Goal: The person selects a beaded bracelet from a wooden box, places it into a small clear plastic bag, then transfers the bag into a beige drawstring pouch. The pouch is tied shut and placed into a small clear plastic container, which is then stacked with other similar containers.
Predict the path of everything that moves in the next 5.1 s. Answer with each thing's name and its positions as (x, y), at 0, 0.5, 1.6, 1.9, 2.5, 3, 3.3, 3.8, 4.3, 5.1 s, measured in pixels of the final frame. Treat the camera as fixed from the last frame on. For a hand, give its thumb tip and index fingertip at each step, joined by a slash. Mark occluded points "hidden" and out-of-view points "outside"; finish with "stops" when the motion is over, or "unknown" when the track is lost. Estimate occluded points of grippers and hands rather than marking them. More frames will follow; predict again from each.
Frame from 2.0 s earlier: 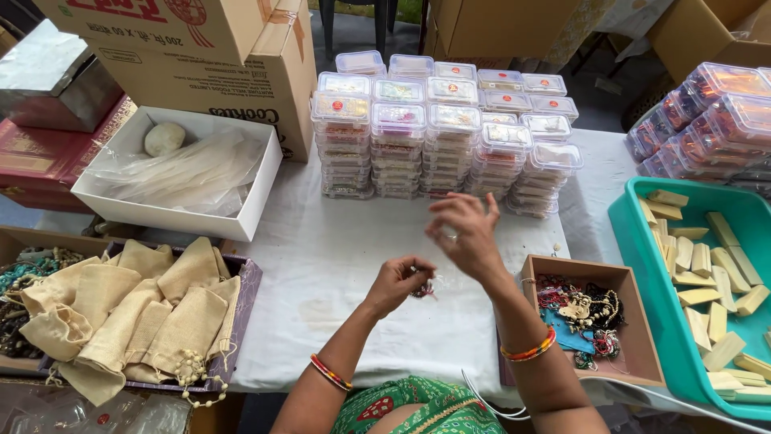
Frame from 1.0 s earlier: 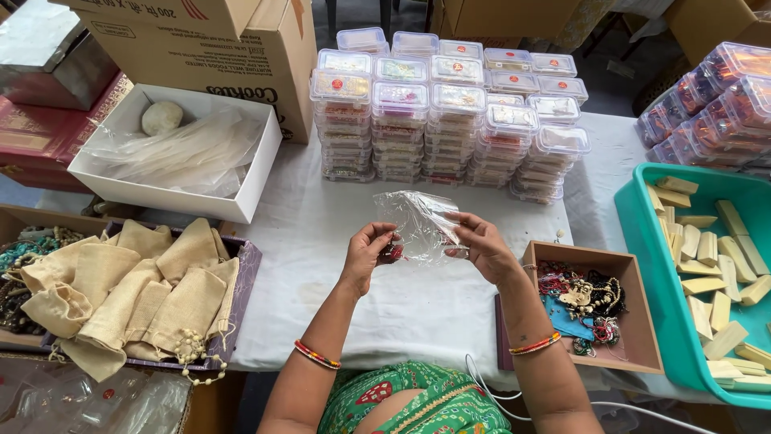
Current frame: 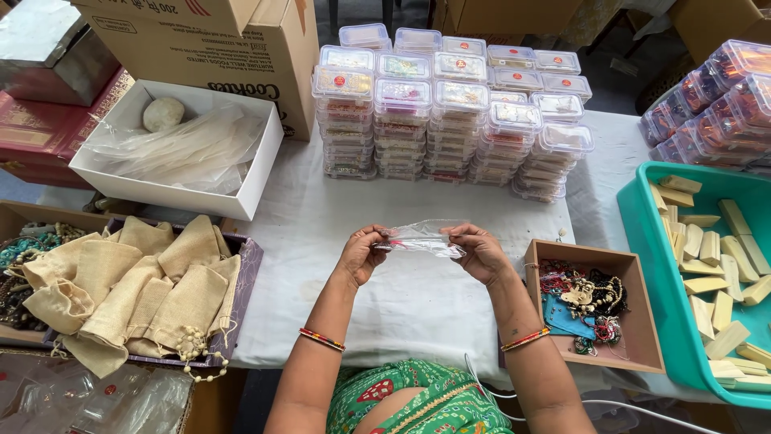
dark beaded bracelet: (383, 245) (387, 236) (423, 279) (426, 254) (423, 261) (415, 253) (421, 248) (420, 260) (417, 253) (422, 261)
small clear plastic bag: (419, 239) (420, 229) (439, 254) (431, 223) (421, 237) (414, 244) (421, 231) (420, 243) (418, 237) (420, 243)
left hand: (383, 235)/(386, 231) (388, 235)/(384, 233) (414, 267)/(415, 266) (413, 249)/(414, 249) (415, 248)/(417, 245) (403, 248)/(405, 244) (405, 239)/(410, 236) (415, 246)/(417, 246) (410, 240)/(397, 229) (418, 250)/(410, 233)
right hand: (455, 235)/(456, 232) (447, 235)/(452, 232) (456, 218)/(463, 237) (460, 226)/(445, 226) (435, 246)/(431, 242) (432, 267)/(421, 241) (431, 248)/(429, 243) (432, 249)/(429, 245) (431, 247)/(442, 233) (431, 248)/(439, 224)

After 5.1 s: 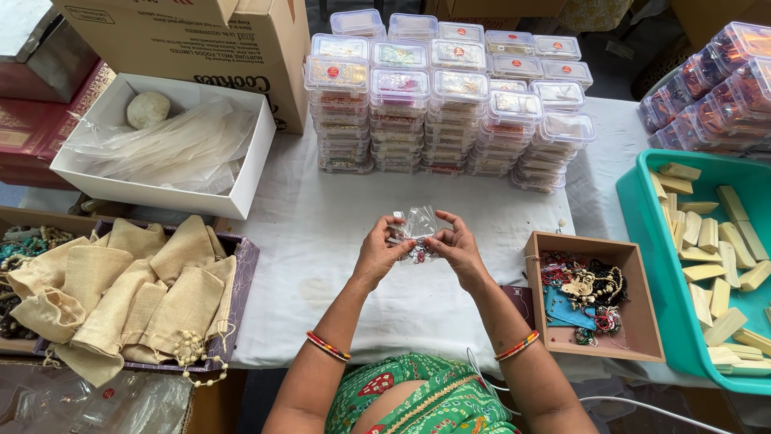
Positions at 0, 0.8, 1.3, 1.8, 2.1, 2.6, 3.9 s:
small clear plastic bag: (417, 234) (417, 254) (418, 247) (413, 250) (413, 258) (406, 254) (422, 261)
beige drawstring pouch: (188, 306) (188, 306) (188, 306) (188, 306) (188, 306) (188, 306) (326, 234)
left hand: (415, 241)/(407, 224) (407, 247)/(411, 242) (407, 235)/(412, 235) (403, 233)/(409, 233) (405, 241)/(411, 242) (397, 236)/(396, 230) (310, 227)/(291, 219)
right hand: (428, 239)/(436, 215) (429, 246)/(424, 241) (421, 250)/(421, 237) (427, 241)/(420, 239) (425, 245)/(418, 240) (415, 246)/(410, 244) (436, 255)/(430, 251)

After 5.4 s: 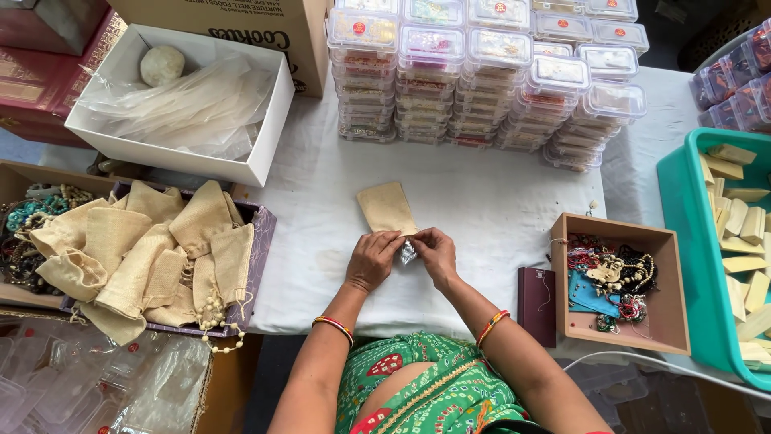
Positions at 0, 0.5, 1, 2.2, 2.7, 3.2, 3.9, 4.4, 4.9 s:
beige drawstring pouch: (387, 210) (386, 211) (382, 210) (380, 213) (402, 226) (421, 214) (424, 224) (428, 221) (430, 232)
left hand: (389, 247)/(401, 235) (392, 249)/(402, 236) (390, 249)/(398, 236) (382, 234)/(383, 224) (394, 215)/(393, 208) (410, 213)/(416, 205) (418, 220)/(416, 211) (422, 224)/(420, 217) (427, 230)/(428, 215)
right hand: (410, 242)/(410, 240) (406, 263)/(408, 250) (393, 260)/(398, 240) (406, 240)/(401, 231) (410, 223)/(404, 211) (432, 214)/(428, 207) (437, 224)/(438, 216) (444, 220)/(434, 213) (442, 228)/(434, 212)

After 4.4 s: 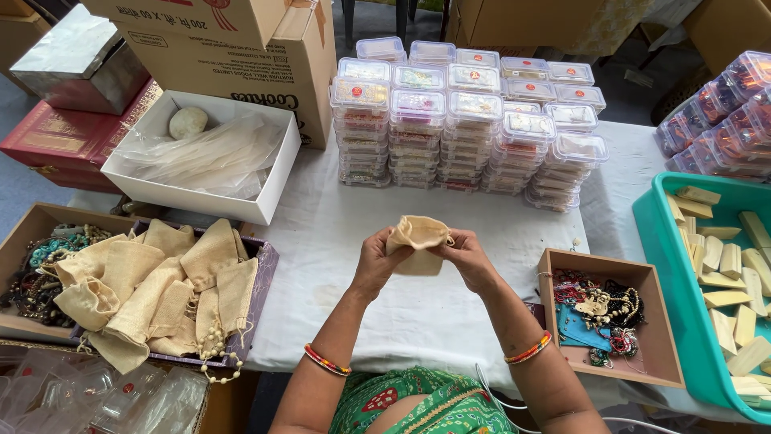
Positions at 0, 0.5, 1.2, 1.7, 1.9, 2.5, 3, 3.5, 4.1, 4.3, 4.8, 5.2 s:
beige drawstring pouch: (419, 246) (421, 255) (426, 260) (415, 282) (413, 281) (417, 285) (418, 284) (417, 285) (420, 288) stops
left hand: (414, 247)/(411, 242) (418, 253)/(419, 241) (419, 257)/(418, 245) (406, 282)/(394, 269) (391, 265)/(386, 255) (405, 254)/(398, 250) (396, 244)/(397, 239) (393, 265)/(395, 257) (416, 266)/(413, 262) (415, 268)/(413, 268) (411, 271)/(404, 254) (408, 277)/(413, 264)
right hand: (433, 244)/(425, 239) (431, 250)/(424, 237) (436, 249)/(436, 249) (432, 262)/(434, 257) (439, 258)/(442, 254) (431, 268)/(430, 263) (432, 269)/(428, 268) (432, 271)/(428, 268) (429, 270)/(425, 268) (433, 267)/(430, 261) (431, 271)/(442, 256) (433, 283)/(437, 270)

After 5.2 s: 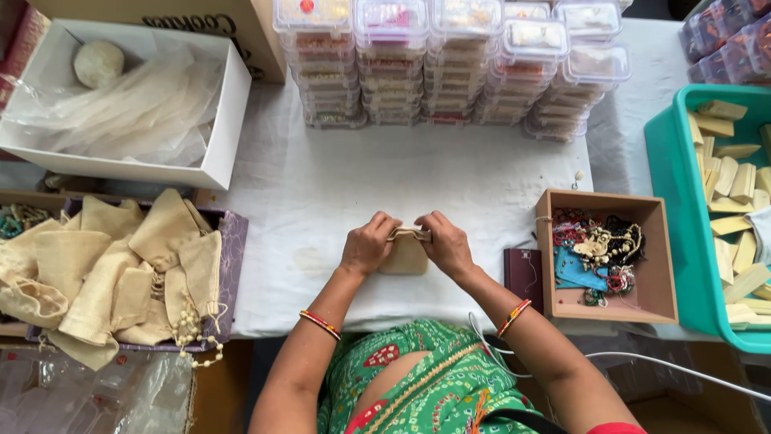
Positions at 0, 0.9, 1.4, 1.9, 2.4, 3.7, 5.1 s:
beige drawstring pouch: (406, 252) (409, 258) (404, 257) (405, 257) (413, 256) (406, 237) (382, 224)
left hand: (391, 235)/(396, 222) (392, 273)/(399, 259) (389, 275)/(396, 265) (404, 282)/(403, 260) (404, 272)/(409, 254) (393, 243)/(389, 240) (164, 388)/(103, 404)
right hand: (419, 238)/(422, 225) (419, 275)/(417, 262) (424, 269)/(419, 262) (426, 274)/(419, 263) (424, 265)/(419, 256) (425, 233)/(429, 231) (392, 218)/(389, 222)

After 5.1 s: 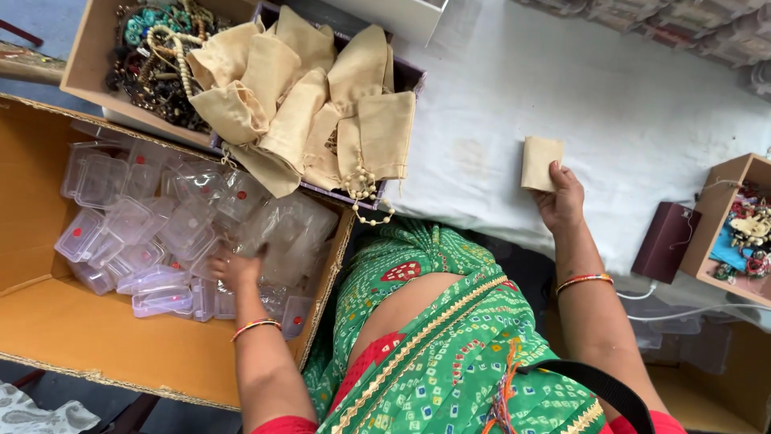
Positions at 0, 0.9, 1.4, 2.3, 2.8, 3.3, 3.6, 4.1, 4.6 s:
beige drawstring pouch: (542, 164) (516, 168) (553, 194) (571, 180) (557, 182) (560, 193) (561, 195) (569, 190) (585, 210)
clear plastic container with red sticker: hidden (370, 252) (515, 209) (559, 182) (559, 182) (561, 190) (561, 192) (570, 188) (585, 204)
left hand: (272, 246)/(218, 241) (329, 261)/(348, 231) (497, 214)/(497, 180) (524, 204)/(552, 139) (526, 204)/(553, 156) (545, 189)/(542, 177) (542, 189)/(544, 179) (544, 218)/(564, 181) (581, 206)/(589, 180)
right hand: (558, 161)/(548, 164) (533, 176)/(549, 163) (552, 220)/(557, 209) (583, 176)/(580, 164) (570, 180)/(572, 176) (570, 200)/(571, 190) (561, 201)/(580, 175) (565, 222)/(581, 189) (594, 221)/(598, 191)

